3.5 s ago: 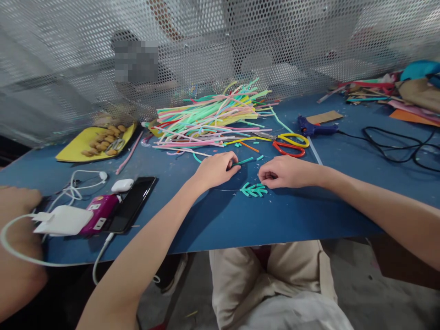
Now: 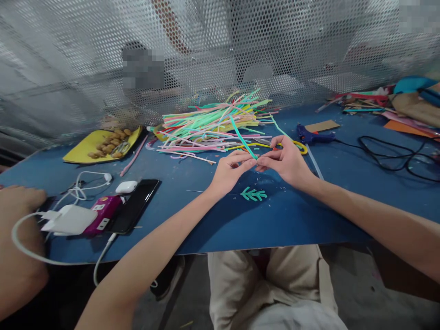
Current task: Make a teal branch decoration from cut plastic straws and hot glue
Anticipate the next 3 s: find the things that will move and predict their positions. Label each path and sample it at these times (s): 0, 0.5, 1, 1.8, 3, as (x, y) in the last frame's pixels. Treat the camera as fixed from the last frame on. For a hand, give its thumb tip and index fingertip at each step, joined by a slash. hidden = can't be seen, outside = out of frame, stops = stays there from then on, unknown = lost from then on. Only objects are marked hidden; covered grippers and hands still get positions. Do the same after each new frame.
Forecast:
long teal plastic straw: (241, 138) (247, 129) (250, 139) (266, 127) (257, 119)
left hand: (256, 163)/(257, 163) (255, 161)/(254, 163) (258, 162)/(255, 166) (260, 172)/(256, 163) (243, 154)/(242, 159)
right hand: (257, 159)/(274, 148) (255, 164)/(256, 156) (257, 163)/(253, 159) (256, 168)/(257, 170) (287, 157)/(286, 148)

